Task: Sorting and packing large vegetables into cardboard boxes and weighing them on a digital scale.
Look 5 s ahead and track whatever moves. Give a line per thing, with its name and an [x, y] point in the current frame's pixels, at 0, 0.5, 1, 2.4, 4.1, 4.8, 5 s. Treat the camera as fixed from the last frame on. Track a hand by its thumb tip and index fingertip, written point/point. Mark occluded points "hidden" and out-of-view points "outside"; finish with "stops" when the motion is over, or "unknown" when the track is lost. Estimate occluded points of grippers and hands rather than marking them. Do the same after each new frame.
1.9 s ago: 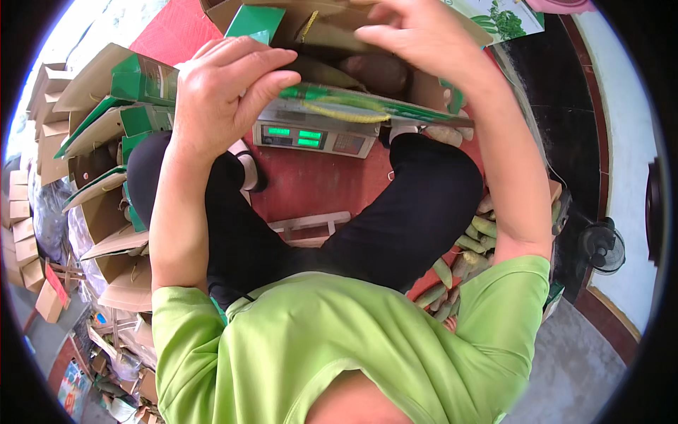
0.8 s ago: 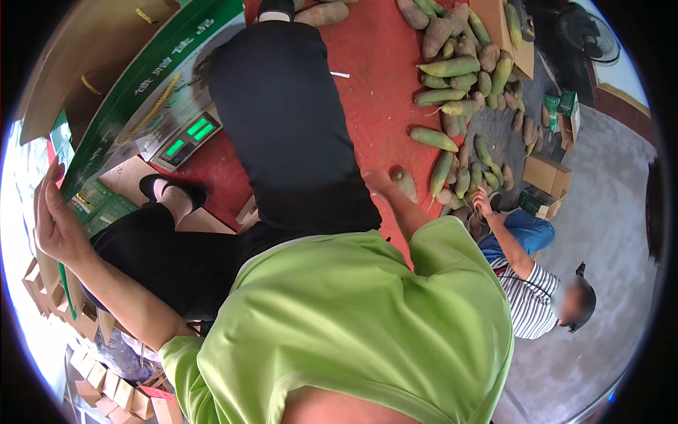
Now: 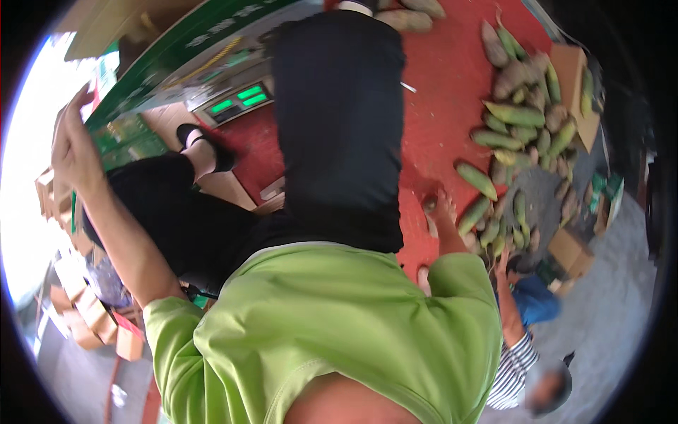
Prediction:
green cardboard gift box with yellow handles: [180, 48] [213, 18] [204, 15] [212, 24] [200, 20] [198, 17] [200, 27]
long brown radish: hidden hidden [233, 28] [233, 28] [233, 28] [209, 36] outside
left hand: [72, 107]/[84, 87] [116, 87]/[117, 78] [134, 108]/[120, 88] [87, 94]/[91, 82] [130, 122]/[117, 102] [127, 116]/[117, 100] [110, 111]/[107, 98]
right hand: [427, 206]/[441, 188] [423, 207]/[430, 201] [436, 174]/[451, 160] outside [245, 29]/[239, 20] [253, 33]/[244, 21] outside

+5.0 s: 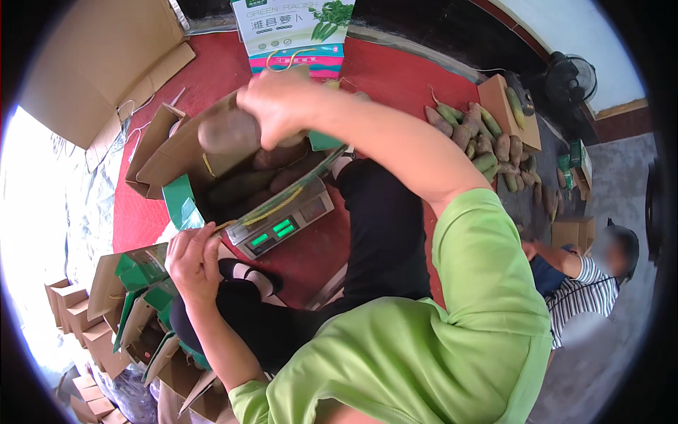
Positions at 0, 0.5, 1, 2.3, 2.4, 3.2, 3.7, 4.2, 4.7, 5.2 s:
green cardboard gift box with yellow handles: [254, 175] [243, 160] [242, 160] [254, 166] stops
long brown radish: [238, 127] [415, 187] [432, 250] [444, 247] stops
left hand: [216, 237]/[209, 227] [196, 227]/[195, 219] [177, 244]/[174, 227] [279, 341]/[281, 332] [276, 343]/[274, 335] [204, 333]/[199, 320] [211, 334]/[205, 319] [246, 288]/[241, 273] [310, 279]/[308, 267] [397, 216]/[394, 197]
right hand: [275, 131]/[262, 110] [414, 200]/[420, 183] [427, 258]/[439, 248] [413, 254]/[410, 251] [404, 251]/[402, 248] [397, 259]/[400, 262] [400, 259]/[400, 260] [391, 258]/[391, 258] [456, 193]/[455, 186] [468, 176]/[465, 172]

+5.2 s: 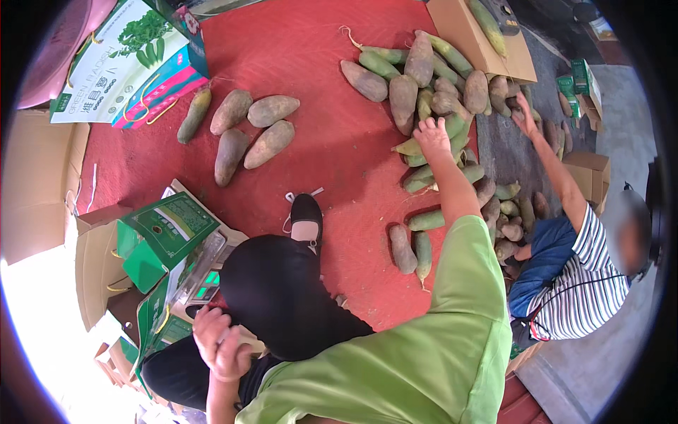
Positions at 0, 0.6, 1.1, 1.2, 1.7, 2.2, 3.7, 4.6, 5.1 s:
mottled brown radish: [403, 103] [402, 102] [397, 196] [405, 226] [418, 231] [430, 236] stops
tapered purple-brown radish: [364, 81] [364, 81] [364, 81] [364, 81] [355, 76] [368, 213] stops
large brown radish: [420, 60] [420, 60] [420, 60] [420, 60] [420, 60] [417, 59] [443, 204] stops
plump brown radish: [477, 91] [477, 91] [477, 91] [477, 91] [477, 91] [477, 91] [441, 162] [393, 212] [393, 212]
long yellow-green radish: [451, 55] [451, 55] [451, 55] [451, 55] [451, 55] [451, 55] [451, 55] [443, 51] [443, 77]
grey-green radish: hidden hidden [445, 71] [445, 71] [445, 71] [445, 71] [445, 71] [436, 67] [451, 99]
left hand: [243, 336]/[229, 320] [299, 322]/[290, 296] [288, 310]/[282, 289] [286, 309]/[280, 288] [287, 311]/[286, 293] [280, 306]/[279, 293] [286, 287]/[291, 269] [293, 283]/[303, 270] [291, 290]/[299, 277]
right hand: [425, 140]/[420, 134] [393, 100]/[420, 88] [419, 211]/[404, 187] [422, 239]/[410, 216] [362, 96]/[373, 75] [405, 79]/[423, 65] [489, 197]/[491, 185] [439, 75]/[438, 58] [453, 106]/[446, 90]

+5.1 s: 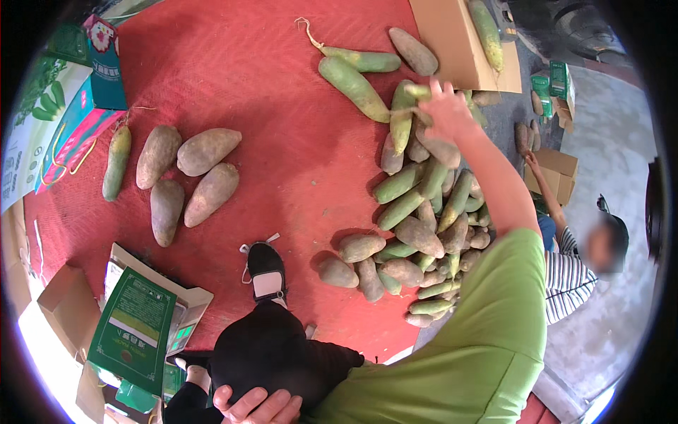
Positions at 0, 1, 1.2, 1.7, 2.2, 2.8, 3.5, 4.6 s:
thick green radish: [354, 88] [345, 90] [334, 99] [342, 201] [349, 313] [325, 311] stops
slim green radish with long root: [363, 60] [361, 63] [363, 80] [343, 167] [358, 289] [349, 305] stops
small pale brown radish: hidden [432, 103] [432, 103] [432, 103] [432, 103] [432, 103] [432, 103] [365, 292]
tapered grey-brown radish: [413, 51] [413, 51] [413, 51] [413, 51] [413, 51] [413, 51] [413, 51] [386, 62]
left hand: [292, 410]/[297, 400] [287, 404]/[291, 397] [286, 402]/[293, 398] outside outside/[289, 416] [290, 412]/[295, 408] [301, 420]/[301, 396] [303, 400]/[304, 382]
right hand: [434, 130]/[428, 109] [343, 95]/[329, 45] [338, 107]/[327, 58] [352, 215]/[329, 177] [354, 322]/[349, 299] [401, 137]/[415, 114] [422, 105]/[421, 95] [393, 83]/[404, 57]

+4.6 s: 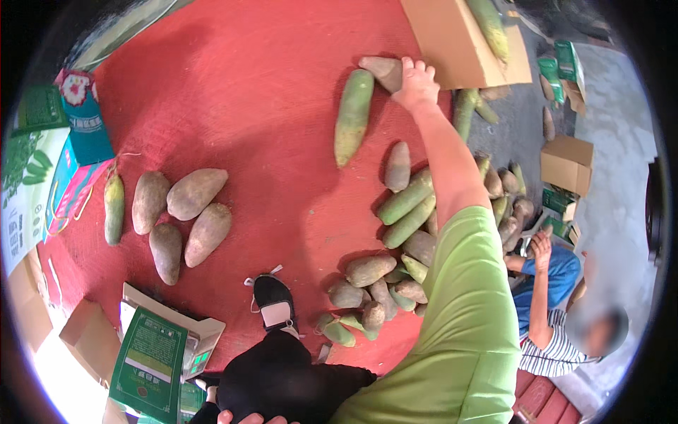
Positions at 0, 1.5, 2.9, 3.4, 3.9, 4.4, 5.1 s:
tapered grey-brown radish: [388, 72] [462, 247] [462, 247] [462, 247] [462, 247] [462, 247] hidden
large green radish: [353, 117] [353, 117] [359, 117] [399, 262] [425, 282] stops
left hand: outside outside/[309, 417] outside outside outside outside outside
right hand: [399, 93]/[410, 61] [468, 45]/[497, 41] [346, 107]/[370, 105] [396, 275]/[403, 244] [368, 301]/[373, 289] [321, 316]/[329, 308] [286, 340]/[281, 331]

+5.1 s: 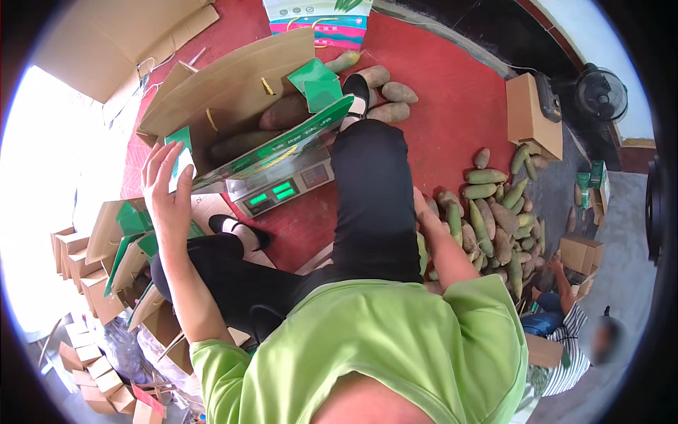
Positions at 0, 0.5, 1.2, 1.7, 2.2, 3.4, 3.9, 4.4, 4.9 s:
green cardboard gift box with yellow handles: [254, 122] [254, 122] [256, 137] [258, 137] [251, 133] [242, 118] [256, 129] stops
left hand: [185, 170]/[178, 148] [187, 175]/[183, 157] [194, 183]/[184, 167] [190, 183]/[185, 166] [187, 183]/[184, 168] [193, 181]/[191, 166] [196, 189]/[189, 170] [190, 192]/[183, 173] [191, 193]/[184, 174]
right hand: [392, 198]/[390, 192] [393, 128]/[395, 141] [384, 79]/[379, 77] [380, 100]/[377, 96] [487, 163]/[500, 151] [467, 233]/[480, 222] [435, 157]/[438, 144] [305, 84]/[316, 62] [316, 96]/[314, 76]

